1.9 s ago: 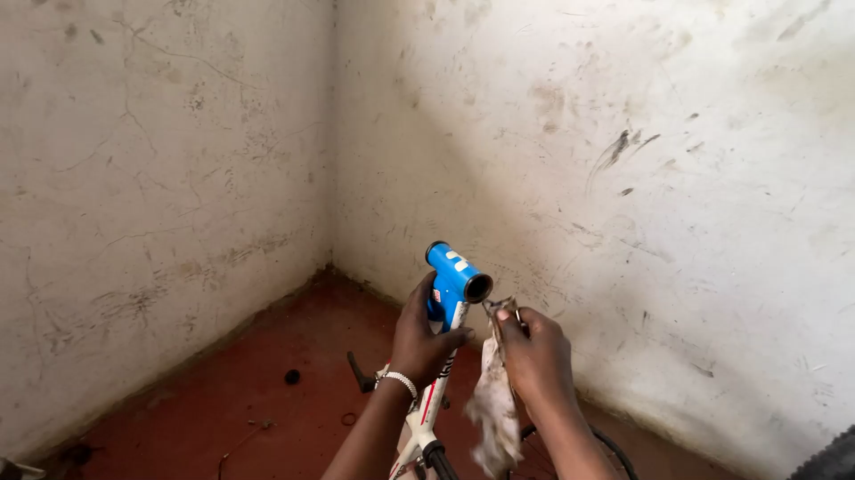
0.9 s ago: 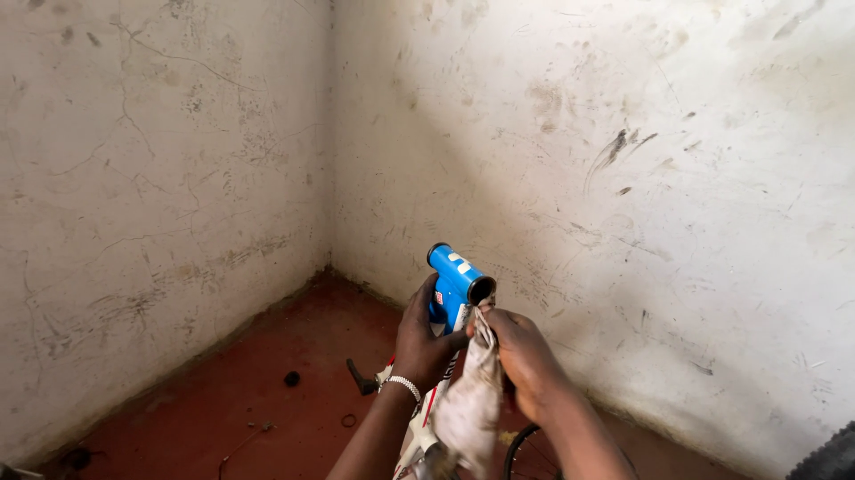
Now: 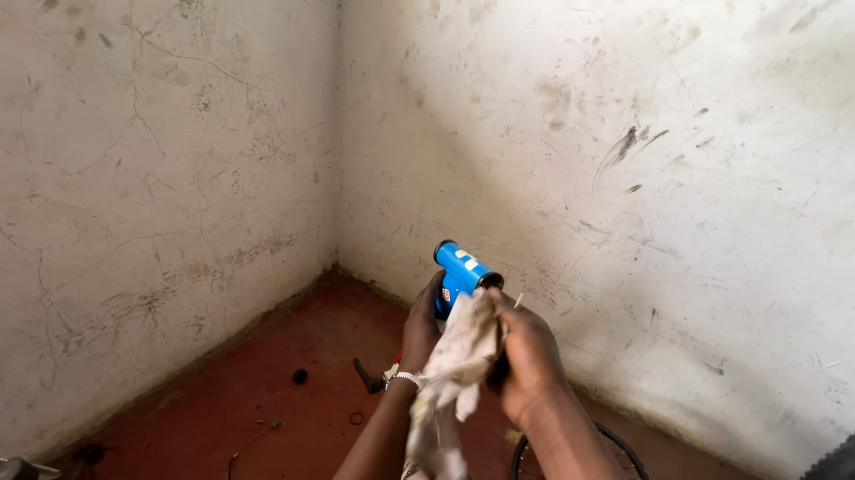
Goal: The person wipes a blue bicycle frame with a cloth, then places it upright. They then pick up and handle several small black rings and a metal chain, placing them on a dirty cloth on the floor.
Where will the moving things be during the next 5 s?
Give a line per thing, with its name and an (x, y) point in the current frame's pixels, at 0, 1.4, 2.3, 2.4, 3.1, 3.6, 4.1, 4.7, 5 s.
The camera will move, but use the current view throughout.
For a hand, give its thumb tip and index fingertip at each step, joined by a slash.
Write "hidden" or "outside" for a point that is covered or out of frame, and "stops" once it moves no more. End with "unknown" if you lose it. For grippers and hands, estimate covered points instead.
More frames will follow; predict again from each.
blue and white bicycle frame: (454, 313) (472, 354) (451, 363) (448, 362) (445, 370) (444, 365) (444, 376) stops
dirty white cloth: (454, 367) (515, 348) (501, 328) (489, 339) (470, 344) (508, 314) (473, 338) (498, 327) (476, 309)
red-handled screwdriver: (514, 309) hidden (524, 350) (522, 337) (509, 377) (549, 346) (538, 349) (524, 353) hidden
left hand: (465, 316)/(442, 271) (501, 326)/(474, 275) (479, 325)/(440, 268) (471, 325)/(439, 268) (470, 318)/(440, 269) (480, 319)/(436, 271) (462, 332)/(442, 276) (481, 329)/(440, 277) (470, 325)/(439, 275)
right hand: (487, 290)/(466, 302) (548, 306)/(539, 258) (526, 315)/(508, 303) (518, 293)/(508, 288) (496, 285)/(488, 319) (523, 310)/(524, 294) (497, 290)/(493, 312) (500, 279)/(508, 295) (497, 288)/(502, 270)

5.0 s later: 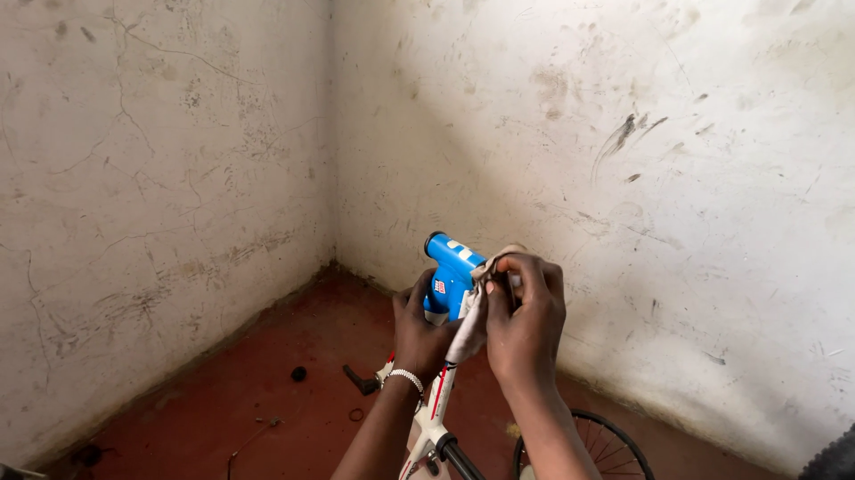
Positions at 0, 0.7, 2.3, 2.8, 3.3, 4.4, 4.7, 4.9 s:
blue and white bicycle frame: (445, 371) (447, 369) (444, 402) (390, 394) (392, 412) (406, 421) (417, 406) (429, 398)
dirty white cloth: (474, 307) (486, 268) hidden (588, 431) (564, 393) (380, 430) (400, 433) (421, 429)
left hand: (469, 323)/(436, 272) (475, 327)/(440, 277) (493, 324)/(448, 291) (362, 278)/(324, 281) (242, 304)/(288, 323) (258, 403)/(276, 406) (313, 470)/(336, 466) (342, 472)/(364, 459)
right hand: (495, 285)/(500, 266) (498, 286)/(485, 270) outside/(572, 474) (585, 388)/(574, 405) (540, 374)/(558, 383) (387, 397)/(393, 404) (399, 397)/(400, 401) (411, 394)/(413, 403)

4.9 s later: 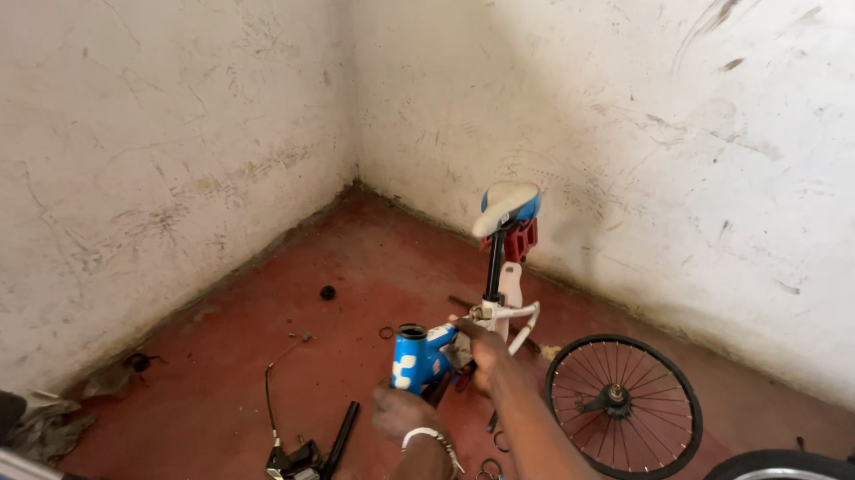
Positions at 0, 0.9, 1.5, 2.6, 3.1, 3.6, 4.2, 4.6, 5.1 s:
blue and white bicycle frame: (468, 320) (518, 301) (521, 304) (527, 295) stops
dirty white cloth: (461, 352) (541, 421) hidden (538, 445) (471, 419) outside outside outside outside
small black spoked wheel: (621, 404) (621, 404) hidden (578, 376) stops
black handlebar: (341, 443) (341, 443) (341, 443) (341, 443) (341, 443) (341, 443) (341, 443) (341, 443) outside
left hand: (380, 391)/(402, 380) (477, 355)/(497, 359) (494, 382)/(490, 372) (457, 358)/(474, 370) (466, 424)/(453, 432) outside outside outside outside
right hand: (449, 317)/(451, 326) (566, 374)/(575, 396) unknown

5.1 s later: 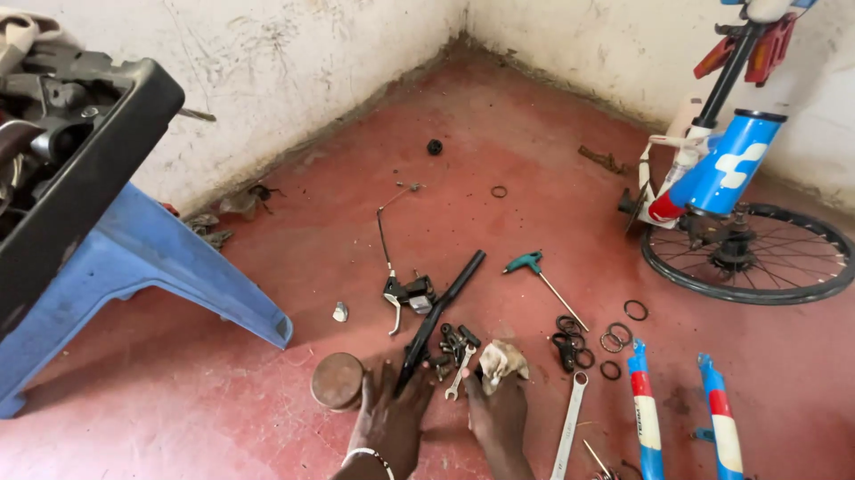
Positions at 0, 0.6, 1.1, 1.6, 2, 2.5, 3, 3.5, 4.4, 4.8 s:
dirty white cloth: (502, 363) (444, 328) (533, 405) (578, 476) (567, 459) (517, 413) (535, 375) (511, 359) (493, 369) (500, 362)
black handlebar: (427, 327) (376, 334) (368, 341) stops
black handlebar stem: (460, 381) (425, 353) (506, 418) outside outside outside outside hidden hidden hidden
left hand: (411, 427)/(433, 378) (364, 391)/(373, 362) (491, 416)/(476, 394) outside/(515, 461) (522, 435)/(537, 433) (521, 378)/(511, 373) (491, 354)/(488, 339) (434, 322)/(448, 309) (397, 391)/(418, 379) (471, 385)/(483, 341)
right hand: (465, 373)/(496, 369) (444, 353)/(440, 348) (515, 424)/(520, 410) (563, 457)/(557, 447) (550, 457)/(544, 437) (564, 408)/(559, 398) (593, 318)/(599, 302) (621, 308)/(624, 295) (545, 466)/(544, 445) (555, 415)/(542, 390)

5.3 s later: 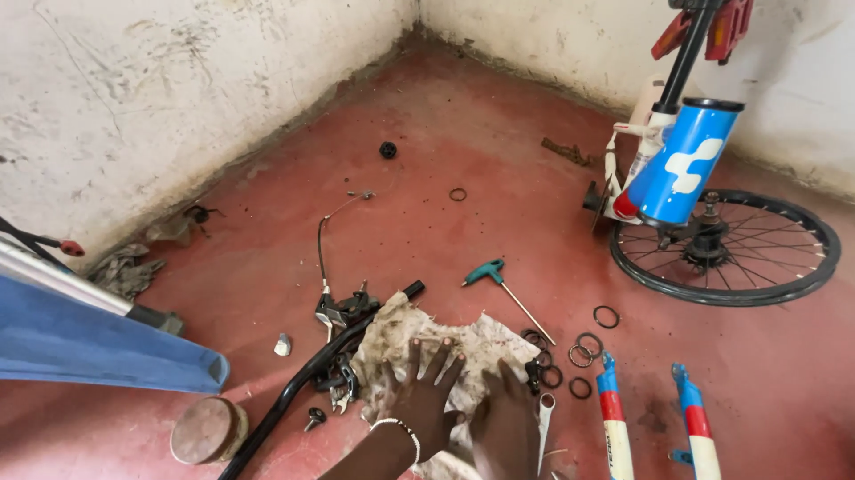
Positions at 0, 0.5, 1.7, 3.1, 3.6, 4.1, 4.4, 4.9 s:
dirty white cloth: (441, 371) (433, 396) stops
blue, white and red bicycle fork: (657, 429) (657, 429) (726, 466) (732, 476) stops
black ring: (607, 316) (607, 316) (607, 316) hidden hidden (580, 359) (476, 384) (472, 390)
thin black ring: (589, 345) (589, 345) (589, 345) (589, 345) (589, 345) (589, 345) (548, 353) (489, 364)
left hand: (461, 415)/(459, 357) (491, 418)/(503, 362) (503, 445)/(503, 374) (432, 410)/(383, 365) (417, 406)/(395, 394) (444, 392)/(445, 389) (453, 418)/(452, 392) (445, 453)/(450, 411)
right hand: (490, 405)/(487, 369) (547, 384)/(545, 360) (601, 349)/(600, 325) (607, 380)/(612, 365) (635, 355)/(624, 351) (586, 354)/(589, 354) (485, 374)/(482, 374) (495, 356)/(492, 351)

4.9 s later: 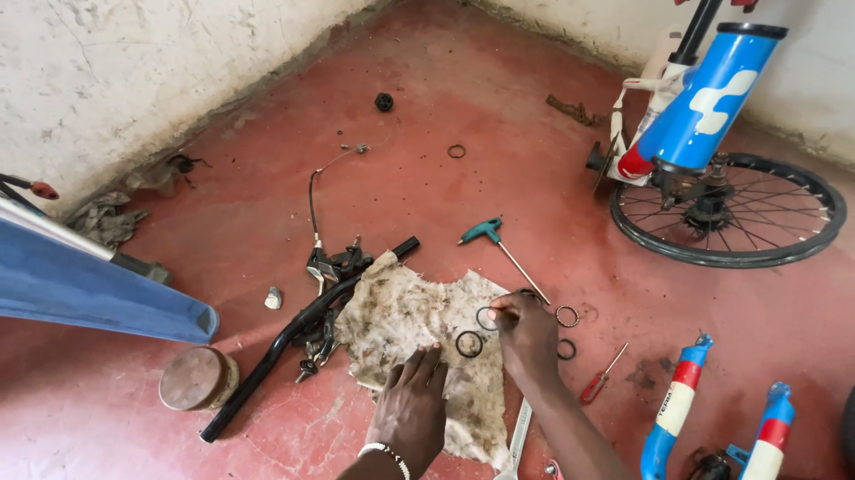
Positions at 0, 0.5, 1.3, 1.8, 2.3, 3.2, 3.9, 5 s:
metal bearing ring: (566, 316) (566, 316) (566, 316) (566, 316) (566, 316) (566, 316) hidden (462, 376)
small black spacer ring: (565, 349) hidden hidden hidden (568, 349) (557, 316) hidden (563, 315)
left hand: (441, 402)/(447, 362) (446, 400)/(448, 363) (467, 405)/(449, 371) (462, 406)/(448, 364) (463, 407)/(448, 364) (463, 389)/(448, 364) (478, 354)/(474, 361) (479, 345)/(476, 352)
right hand: (494, 311)/(491, 306) (520, 319)/(511, 310) (512, 321)/(516, 317) (542, 335)/(535, 329) (586, 352)/(575, 342) (567, 314)/(559, 312) (555, 313)/(541, 306) (561, 310)/(557, 309)

